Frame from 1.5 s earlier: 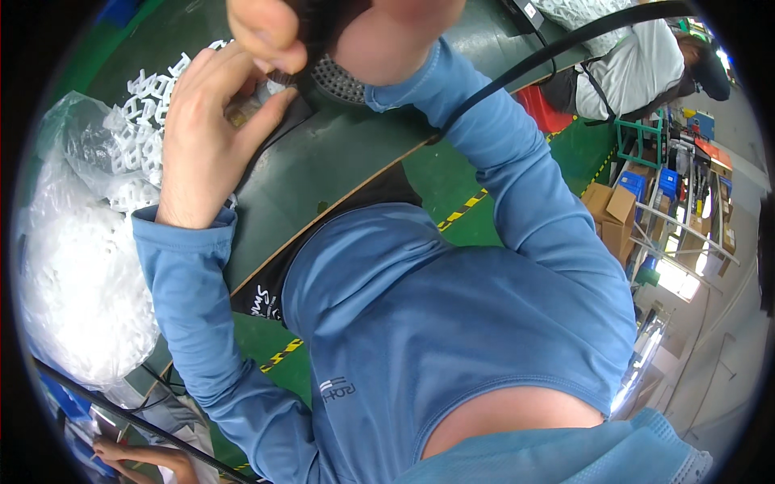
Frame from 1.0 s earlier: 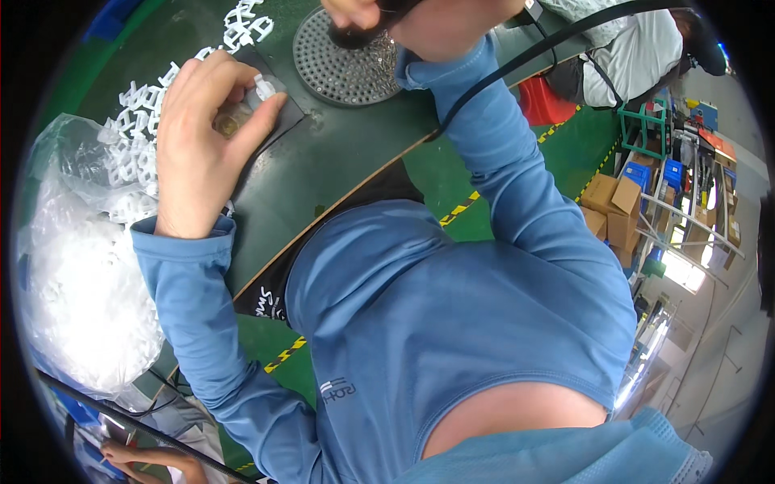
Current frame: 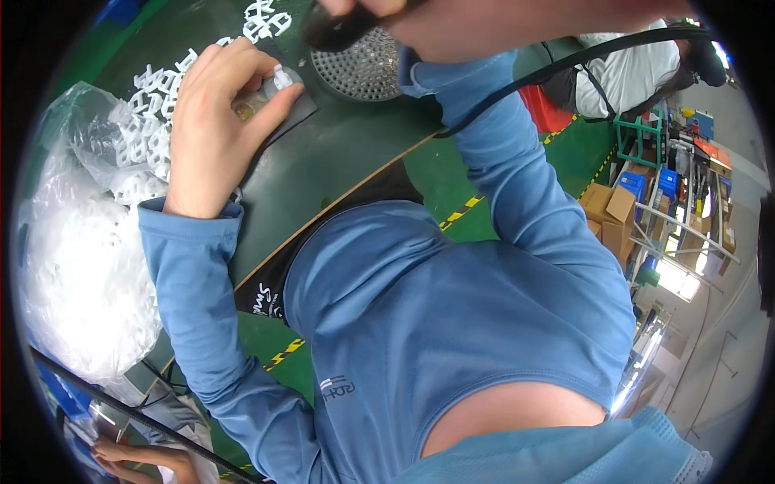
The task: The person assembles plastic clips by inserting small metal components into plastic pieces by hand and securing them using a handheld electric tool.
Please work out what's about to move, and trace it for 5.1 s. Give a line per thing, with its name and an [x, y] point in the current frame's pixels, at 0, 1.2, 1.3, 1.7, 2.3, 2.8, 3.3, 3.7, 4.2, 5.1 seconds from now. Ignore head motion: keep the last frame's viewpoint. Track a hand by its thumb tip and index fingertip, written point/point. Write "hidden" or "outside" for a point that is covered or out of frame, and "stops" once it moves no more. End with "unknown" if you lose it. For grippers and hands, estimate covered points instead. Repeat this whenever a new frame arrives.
black electric screwdriver: [343, 24] [257, 53] [256, 52] [276, 28] outside outside outside outside hidden hidden
left hand: [288, 90]/[267, 74] [297, 77]/[270, 66] [292, 81]/[270, 64] [296, 84]/[277, 61] [290, 85]/[266, 67] unknown

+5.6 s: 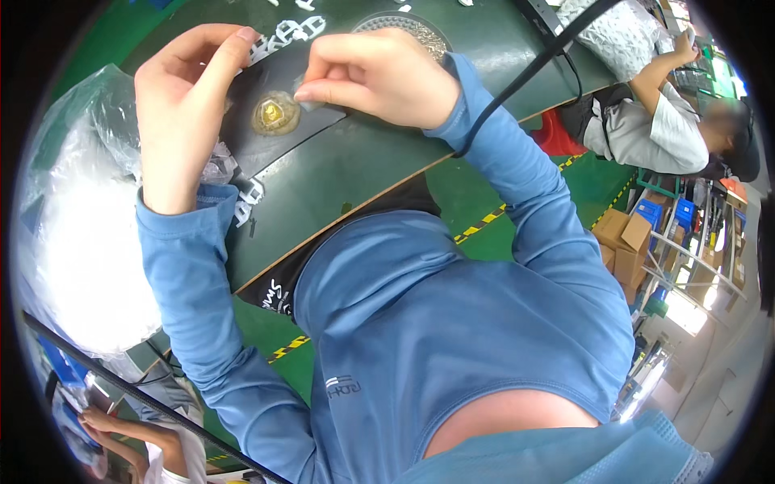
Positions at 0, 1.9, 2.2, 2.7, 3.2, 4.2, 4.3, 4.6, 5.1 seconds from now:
black electric screwdriver: hidden hidden hidden hidden hidden [431, 34] [436, 32] [409, 29] [356, 39]
white plastic clip: [256, 44] [315, 71] [310, 83] [305, 80] [303, 79] [306, 78] stops
left hand: [234, 44]/[238, 40] [262, 48]/[260, 41] [217, 46]/[226, 34] [242, 50]/[247, 36] [319, 92]/[301, 70] stops
right hand: [291, 110]/[311, 90] [311, 96]/[301, 60] [312, 103]/[296, 78] [323, 106]/[302, 53] unknown

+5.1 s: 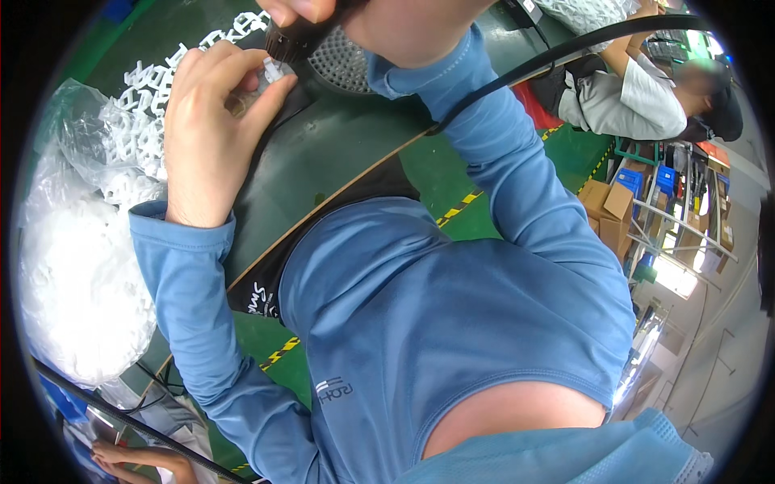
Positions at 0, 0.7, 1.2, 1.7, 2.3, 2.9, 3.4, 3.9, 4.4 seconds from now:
black electric screwdriver: [309, 29] [316, 15] [339, 5] [338, 13] [321, 29] [299, 52] [266, 83] [291, 63] [309, 55]
white plastic clip: [274, 70] [275, 69] [273, 71] [273, 71] [273, 71] [268, 79] [270, 83] [268, 82] [268, 89]
left hand: [279, 84]/[263, 63] [281, 83]/[268, 56] [290, 77]/[272, 42] [266, 69]/[262, 54] [284, 88]/[266, 49] [275, 96]/[260, 72] [274, 94]/[256, 78] stops

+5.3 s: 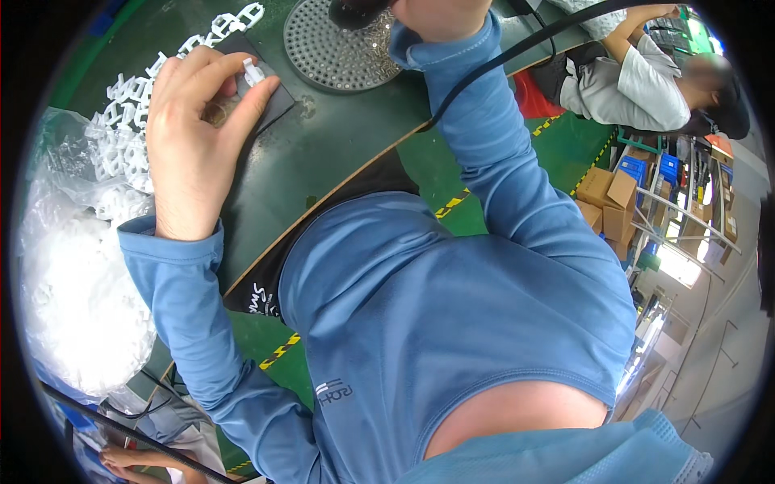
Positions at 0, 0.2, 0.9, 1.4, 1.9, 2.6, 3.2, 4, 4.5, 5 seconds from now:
black electric screwdriver: [361, 11] [361, 10] [280, 29] [261, 36] [273, 25] [315, 0] outside outside outside outside
left hand: [262, 83]/[247, 63] [262, 83]/[247, 63] [276, 73]/[227, 83] [267, 75]/[231, 80] [272, 73]/[224, 86] [262, 80]/[244, 55] unknown

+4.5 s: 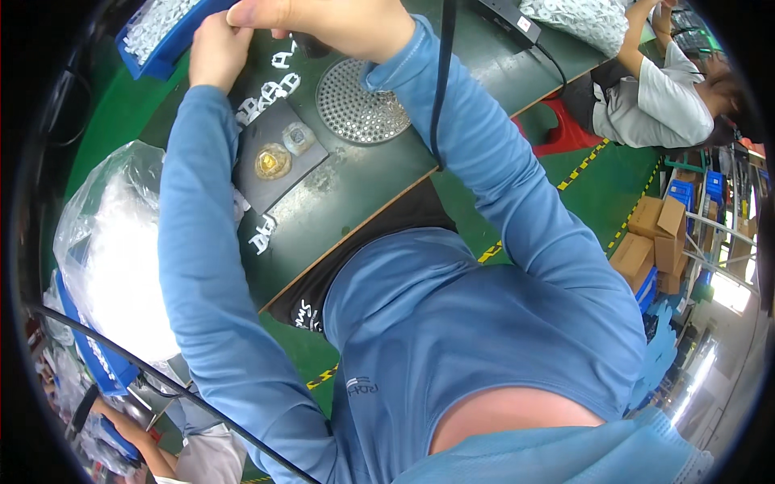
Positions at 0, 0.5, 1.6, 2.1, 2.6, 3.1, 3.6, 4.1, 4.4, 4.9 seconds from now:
black electric screwdriver: [315, 46] [291, 41] [291, 41] [291, 41] [291, 41] [291, 41] [291, 41] [291, 41] hidden hidden
white plastic clip: hidden hidden hidden hidden hidden hidden [245, 60] [279, 112] [284, 116] [294, 135]
left hand: [250, 16]/[245, 17] [254, 125]/[266, 124] [193, 113]/[208, 101] [245, 8]/[242, 11] outside [261, 11]/[257, 7] [236, 57]/[237, 76] [264, 114]/[281, 124] [271, 122]/[280, 116] [222, 119]/[231, 113]
right hand: [234, 13]/outside [301, 87]/[272, 21] [306, 133]/[300, 119] [308, 135]/[320, 123] [304, 141]/[314, 126] [303, 139]/[316, 124] [299, 131]/[286, 96] [290, 127]/[285, 105] [287, 146]/[294, 119] [308, 144]/[290, 118]

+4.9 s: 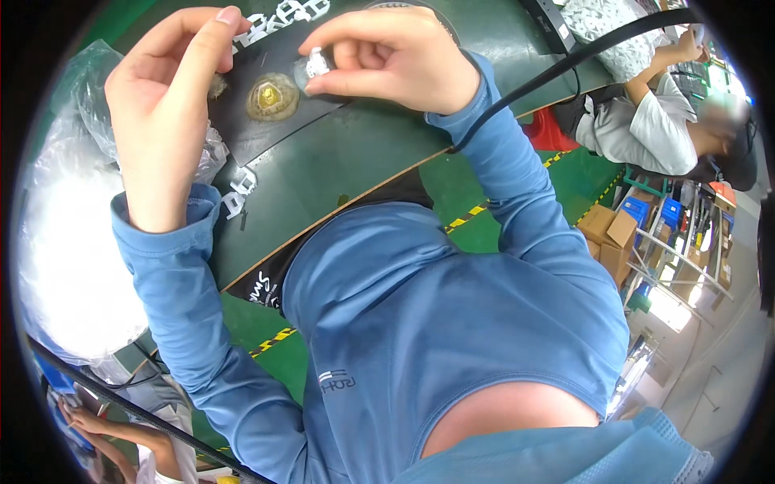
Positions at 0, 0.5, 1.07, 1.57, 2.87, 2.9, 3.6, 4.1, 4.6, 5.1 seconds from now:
black electric screwdriver: hidden hidden hidden outside [411, 42] [414, 41] [357, 24] [355, 27] [362, 28] [365, 24]
left hand: [221, 26]/[231, 24] [236, 33]/[243, 30] [267, 44]/[269, 30] [319, 85]/[309, 54] [319, 78]/[310, 51] stops
right hand: [323, 81]/[313, 42] [323, 85]/[311, 47] [341, 83]/[333, 14] unknown

